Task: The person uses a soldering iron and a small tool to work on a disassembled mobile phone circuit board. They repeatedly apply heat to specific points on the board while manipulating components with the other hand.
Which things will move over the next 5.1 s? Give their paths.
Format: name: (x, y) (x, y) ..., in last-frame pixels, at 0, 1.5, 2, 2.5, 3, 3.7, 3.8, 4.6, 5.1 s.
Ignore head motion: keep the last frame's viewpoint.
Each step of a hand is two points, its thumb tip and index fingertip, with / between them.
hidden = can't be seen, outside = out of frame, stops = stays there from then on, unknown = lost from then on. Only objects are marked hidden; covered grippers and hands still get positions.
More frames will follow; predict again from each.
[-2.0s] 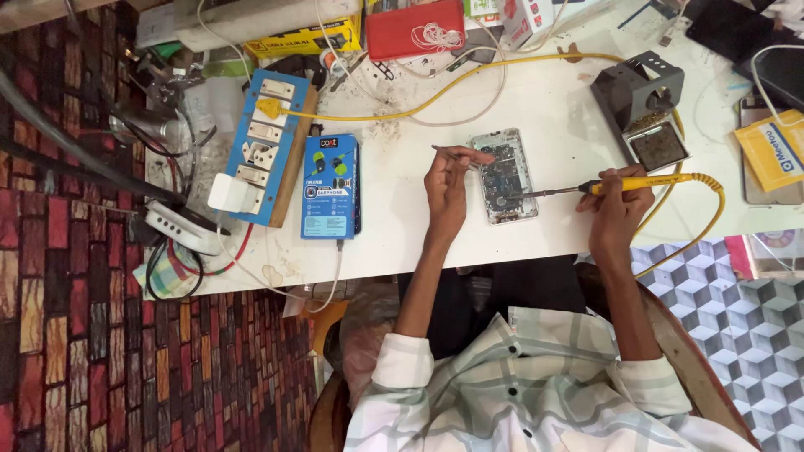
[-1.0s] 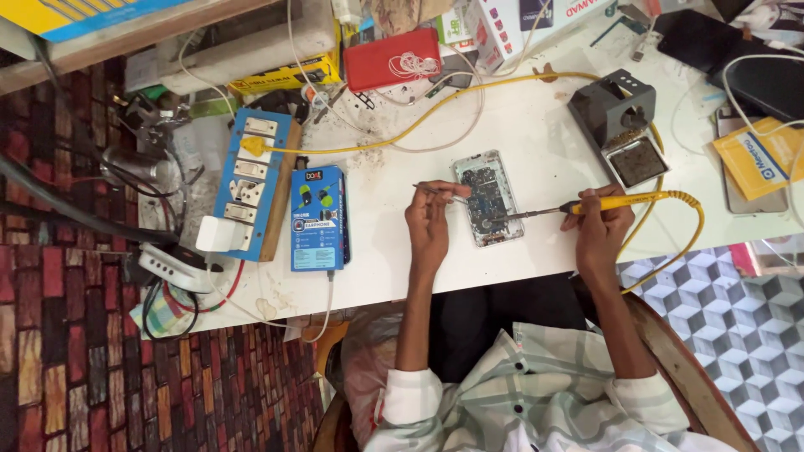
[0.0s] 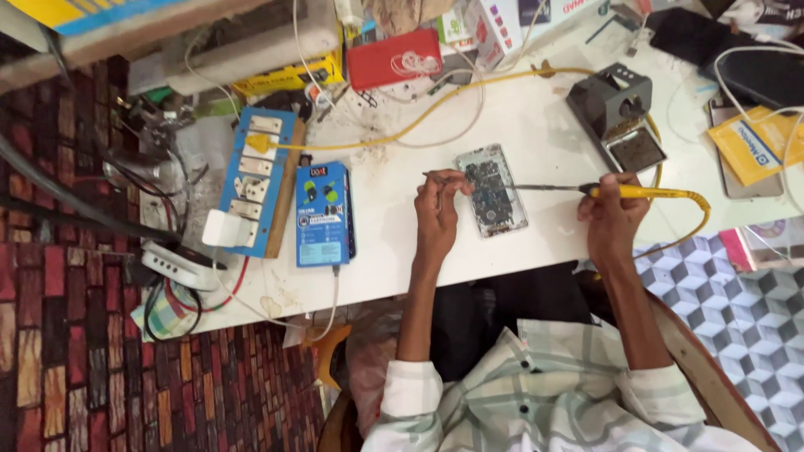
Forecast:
yellow soldering iron: (603, 191) (582, 198) (584, 199) (582, 197) (583, 199) (581, 198) stops
thin metal tweezers: (447, 178) (437, 181) stops
right hand: (608, 175)/(604, 184) (590, 182)/(586, 195) (592, 182)/(589, 195) (590, 181)/(585, 194) stops

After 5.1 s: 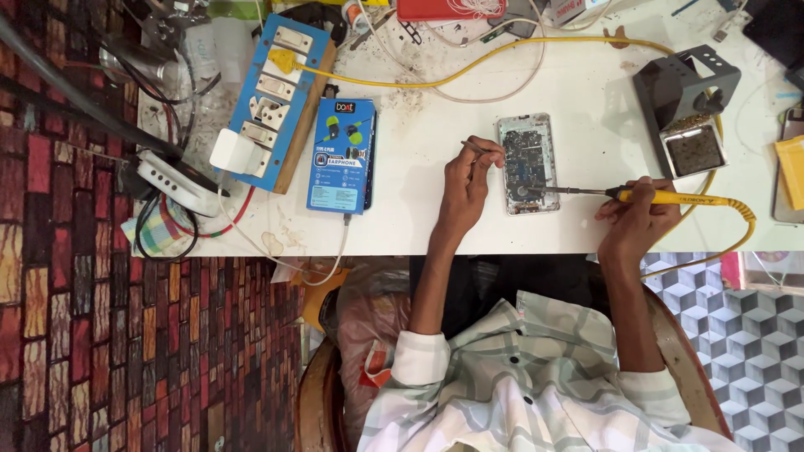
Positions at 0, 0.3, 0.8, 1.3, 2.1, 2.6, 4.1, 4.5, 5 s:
yellow soldering iron: (628, 195) (627, 195) (625, 196) (622, 196) (632, 181) (634, 177) (644, 181) (640, 183) (635, 179)
right hand: (648, 178)/(636, 190) (645, 178)/(633, 190) (643, 179)/(631, 192) (640, 178)/(627, 191) (650, 166)/(646, 172) (652, 165)/(645, 173) (655, 168)/(646, 178) (655, 168)/(644, 180) (647, 165)/(639, 177)

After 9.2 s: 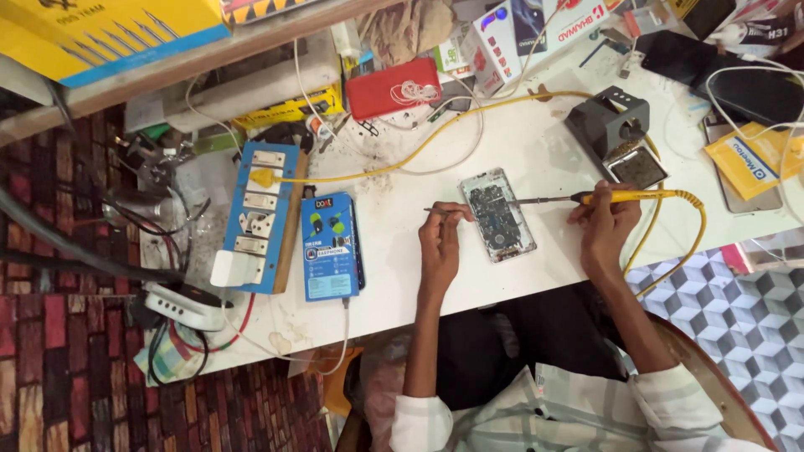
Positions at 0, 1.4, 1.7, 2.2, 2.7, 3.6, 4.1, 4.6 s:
yellow soldering iron: (593, 197) (591, 197) (592, 194) (587, 195) (588, 200) (555, 224) (538, 212) (534, 212)
thin metal tweezers: (446, 210) (434, 212) (450, 214) (432, 211) (454, 199) hidden hidden (537, 200)
left hand: (456, 211)/(466, 211) (428, 206)/(443, 202) (447, 210)/(462, 207) (434, 208)/(451, 206) (452, 195)/(467, 191) (587, 270)/(579, 218) (551, 211)/(541, 202) (550, 212)/(533, 197)
right hand: (605, 183)/(602, 193) (599, 181)/(594, 194) (603, 178)/(601, 188) (597, 178)/(595, 189) (595, 183)/(592, 195) (509, 224)/(524, 212) (498, 348)/(500, 333) (477, 275)/(475, 264)

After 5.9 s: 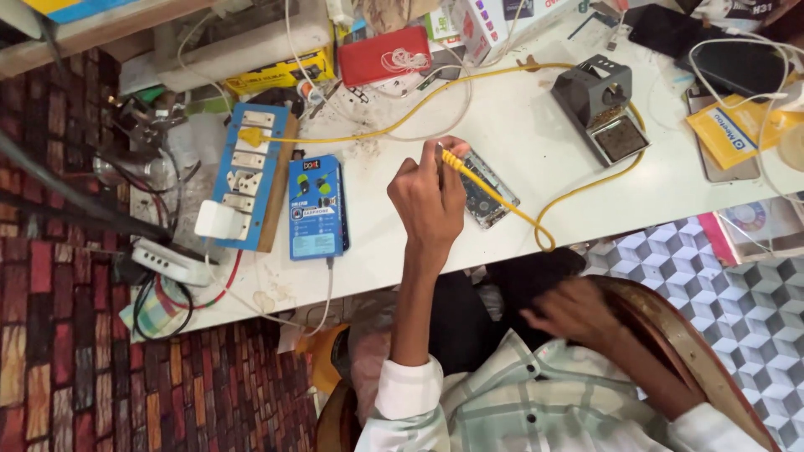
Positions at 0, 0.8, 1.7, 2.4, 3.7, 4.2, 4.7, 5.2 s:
yellow soldering iron: (446, 158) (453, 176) (461, 197) (446, 189) (451, 187) (455, 184) (461, 184) (457, 197)
left hand: (453, 153)/(459, 147) (475, 170)/(459, 162) (472, 223)/(459, 205) (431, 224)/(431, 204) (453, 208)/(445, 198) (462, 194)/(450, 193) (470, 191)/(455, 190) (462, 195)/(452, 195)
right hand: (523, 310)/(539, 301) (559, 228)/(586, 177) (561, 242)/(585, 174) (560, 242)/(589, 176) (509, 288)/(498, 272) (548, 283)/(545, 259) (560, 288)/(558, 255) (601, 282)/(611, 226)

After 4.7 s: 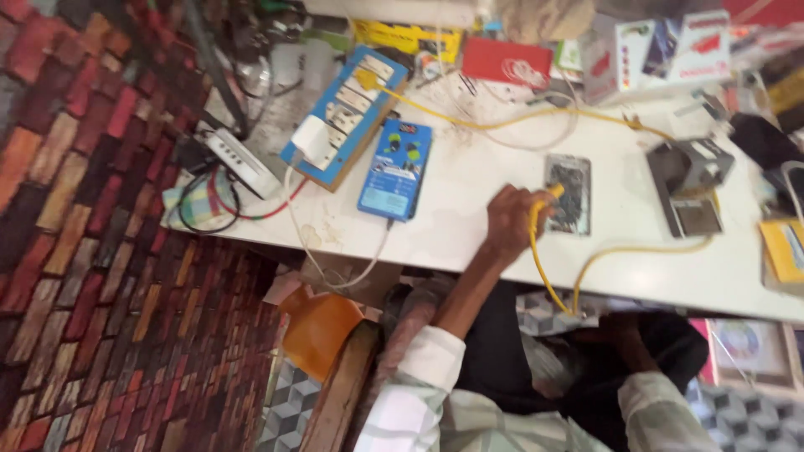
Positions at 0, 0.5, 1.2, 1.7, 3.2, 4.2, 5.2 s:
yellow soldering iron: (551, 195) (548, 203) (547, 200) (531, 200) (536, 192) (522, 184) (519, 190)
left hand: (555, 205)/(546, 197) (550, 204)/(547, 199) (549, 202)/(545, 197) (528, 199)/(525, 194) (520, 204)/(518, 197) (502, 185)/(507, 190) (496, 190)/(501, 185)
right hand: (571, 340)/(577, 309) (612, 348)/(638, 301) (595, 328)/(650, 305) (611, 366)/(682, 363) (505, 332)/(521, 308) (529, 347)/(534, 317) (514, 320)/(510, 303)

